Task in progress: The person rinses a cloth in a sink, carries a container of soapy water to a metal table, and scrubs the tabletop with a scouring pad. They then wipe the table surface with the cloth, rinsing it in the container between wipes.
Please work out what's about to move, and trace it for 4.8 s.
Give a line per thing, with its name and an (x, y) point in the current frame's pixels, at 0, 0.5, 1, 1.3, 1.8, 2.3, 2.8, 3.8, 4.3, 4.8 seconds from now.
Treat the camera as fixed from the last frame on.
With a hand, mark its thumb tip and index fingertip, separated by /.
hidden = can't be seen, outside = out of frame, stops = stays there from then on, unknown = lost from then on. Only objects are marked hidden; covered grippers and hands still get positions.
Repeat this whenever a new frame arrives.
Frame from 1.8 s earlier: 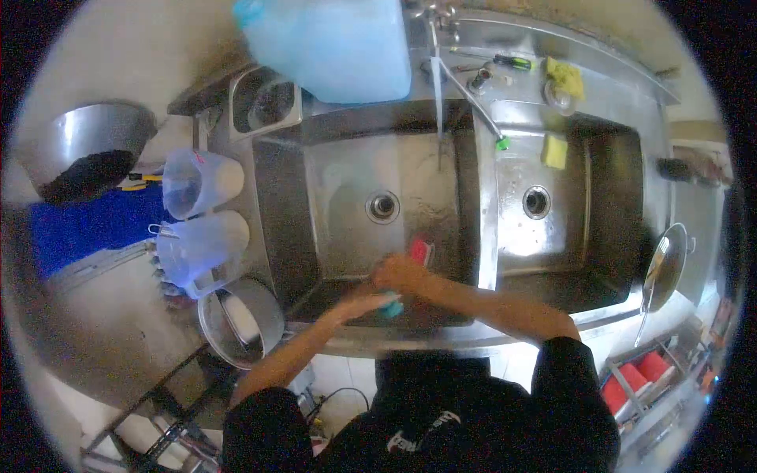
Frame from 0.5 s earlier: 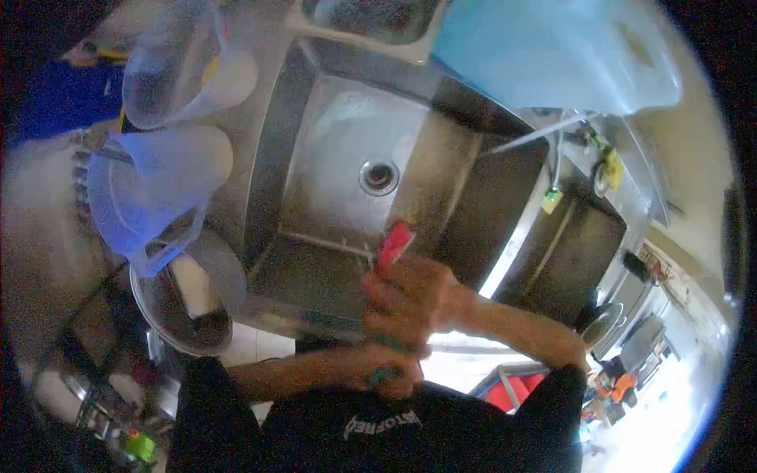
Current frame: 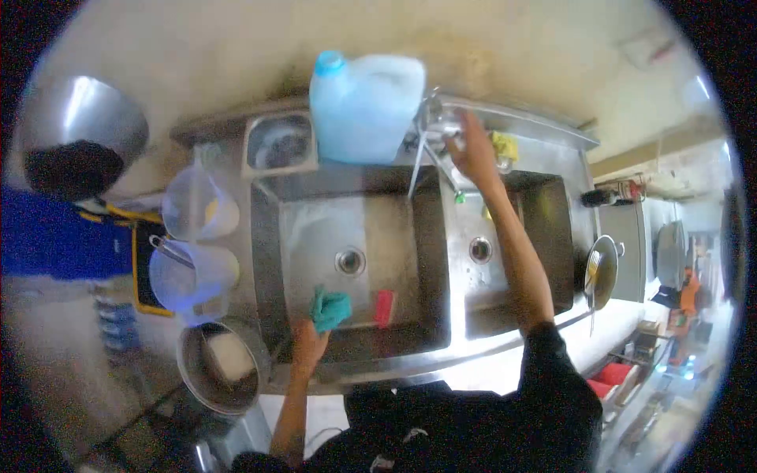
teal cloth: (330, 309) (337, 357) (445, 404) (554, 347) outside (550, 452) (658, 346) (648, 283) stops
left hand: (331, 325)/(322, 318) (340, 375)/(327, 360) (430, 417)/(457, 379) (553, 352)/(567, 327) outside (566, 441)/(572, 424) (601, 373)/(597, 359) (669, 434)/(674, 426) unknown
right hand: (446, 133)/(452, 120) (434, 88)/(440, 84) (594, 409)/(590, 405) outside outside (550, 455)/(548, 455) (663, 343)/(658, 348) (684, 365)/(683, 364) unknown

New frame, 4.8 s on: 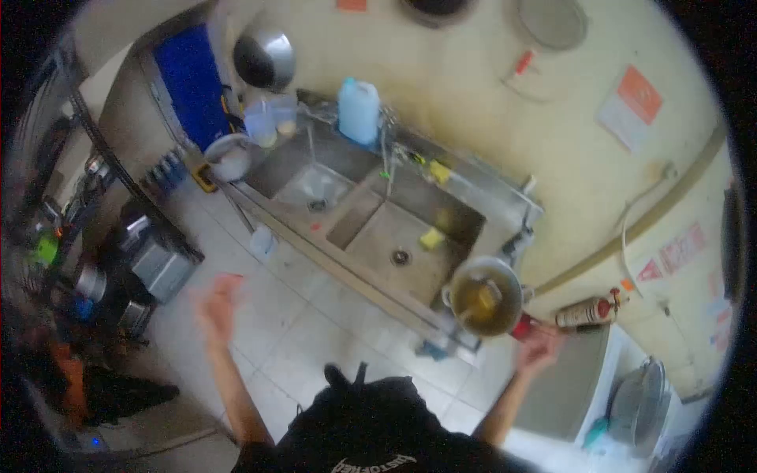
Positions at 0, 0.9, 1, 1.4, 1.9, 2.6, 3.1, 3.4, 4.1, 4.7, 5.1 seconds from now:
small square steel container: (319, 111) (319, 111) (319, 111) (321, 117) (301, 160) (337, 396) outside outside hidden hidden hidden
grey scouring pad: hidden hidden hidden (322, 125) (311, 197) (381, 377) outside outside outside outside outside
left hand: (194, 291)/(226, 277) (315, 128)/(320, 135) (324, 119)/(324, 127) (317, 128)/(315, 128) (287, 166)/(287, 165) (338, 372)/(344, 371) outside outside unknown
right hand: (550, 336)/(550, 328) (313, 186)/(314, 188) (332, 203)/(334, 203) (333, 209)/(333, 213) (293, 159)/(303, 146) (330, 382)/(360, 404) outside outside unknown

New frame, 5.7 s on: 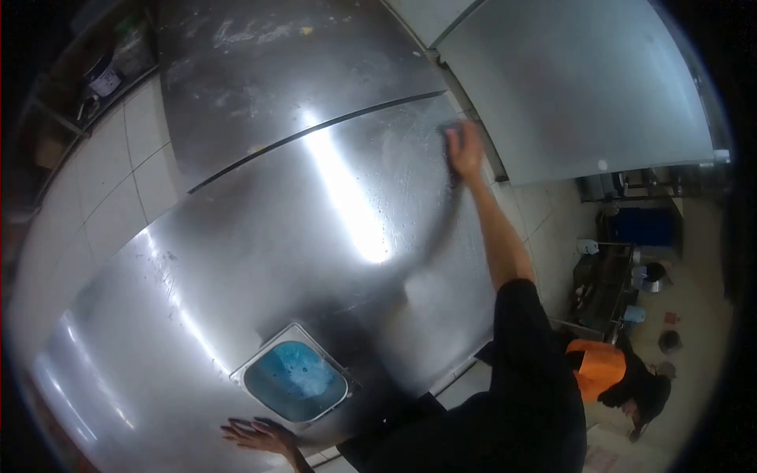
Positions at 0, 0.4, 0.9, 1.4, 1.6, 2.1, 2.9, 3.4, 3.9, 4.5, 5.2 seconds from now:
small square steel container: (293, 378) (293, 378) (293, 378) (293, 378) (293, 378) (293, 378) (293, 378) (294, 380) (261, 428) (240, 448) (243, 450)
grey scouring pad: (454, 142) (325, 180) (382, 199) (380, 134) (355, 144) (453, 156) (476, 314) (424, 366) (432, 333) (373, 333) (313, 342)
left hand: (252, 418)/(228, 419) (258, 416)/(232, 416) (258, 421)/(234, 420) (258, 424)/(237, 422) (257, 424)/(235, 422) (256, 426)/(235, 423) (256, 420)/(233, 418) (272, 414)/(256, 392) (254, 442)/(244, 432) (228, 457)/(209, 448) (217, 444)/(198, 439)
right hand: (449, 129)/(457, 120) (367, 137)/(372, 116) (414, 160)/(401, 157) (381, 137)/(382, 123) (384, 109)/(386, 96) (452, 161)/(454, 144) (485, 306)/(487, 293) (439, 355)/(441, 344) (414, 347)/(416, 335) (365, 354)/(367, 339) (324, 316)/(316, 293)

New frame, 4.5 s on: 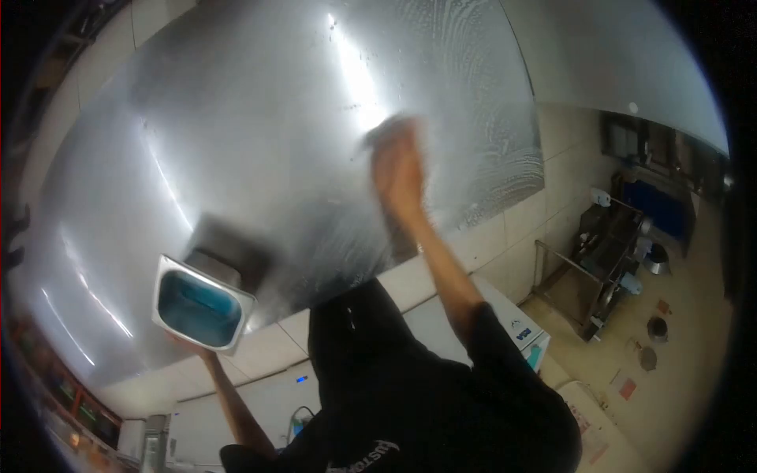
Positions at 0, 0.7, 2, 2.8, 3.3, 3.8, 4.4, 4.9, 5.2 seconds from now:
grey scouring pad: (388, 136) (312, 135) (386, 74) (267, 42) outside (222, 8) (125, 95) (116, 83) (119, 93)
left hand: (189, 323)/(168, 311) (176, 301)/(155, 295) (178, 299)/(152, 294) (172, 299)/(153, 292) (168, 300)/(149, 293) (173, 307)/(153, 301) (183, 313)/(161, 303) stops
right hand: (375, 160)/(379, 148) (331, 105)/(326, 81) (387, 75)/(392, 59) outside outside (218, 12)/outside (134, 111)/(126, 106) (124, 97)/(118, 90) (122, 99)/(113, 85)

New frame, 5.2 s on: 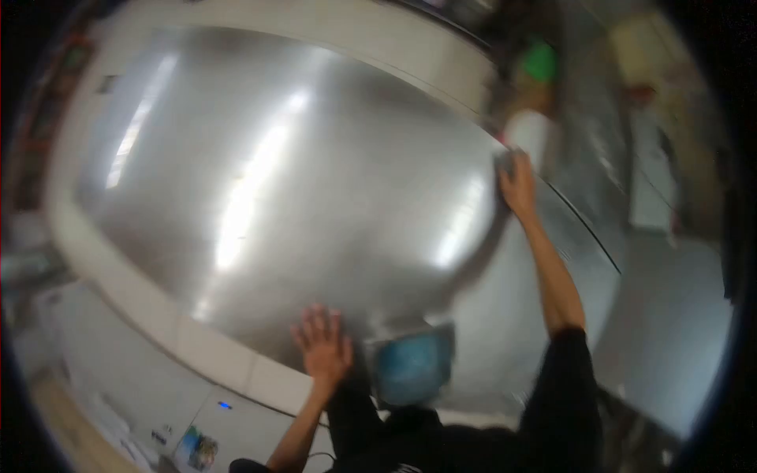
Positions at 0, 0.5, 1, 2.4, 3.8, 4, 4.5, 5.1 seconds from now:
grey scouring pad: (507, 163) (509, 173) (479, 201) (489, 170) (463, 243) (492, 163) (523, 267) (518, 318)
left hand: (346, 335)/(334, 308) (350, 350)/(337, 327) (351, 343)/(338, 318) (348, 334)/(335, 309) (350, 336)/(338, 312) (355, 337)/(341, 314) stops
right hand: (503, 168)/(512, 152) (501, 185)/(506, 168) (488, 204)/(482, 187) (489, 178)/(493, 162) (471, 236)/(470, 218) (483, 175)/(488, 156) (524, 271)/(532, 252) (518, 329)/(518, 315)

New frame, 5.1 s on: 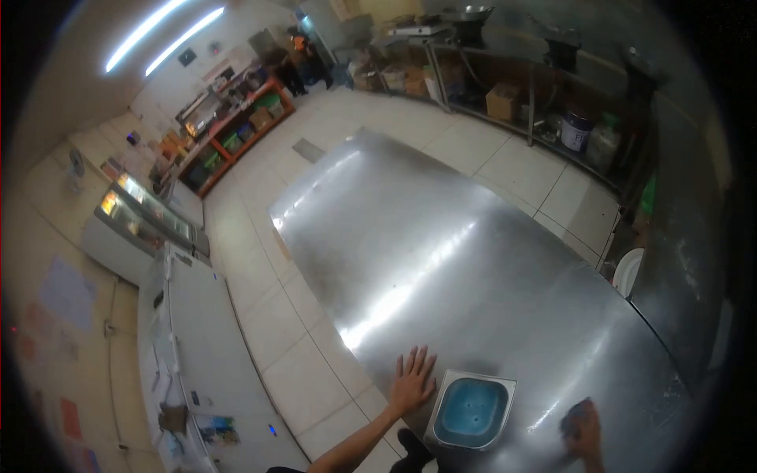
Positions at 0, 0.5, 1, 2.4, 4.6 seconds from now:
grey scouring pad: (576, 419) (519, 306) (577, 306) (541, 360) hidden
right hand: (572, 430)/(577, 416) (532, 311)/(529, 294) (574, 311)/(579, 294) (545, 376)/(539, 363) unknown

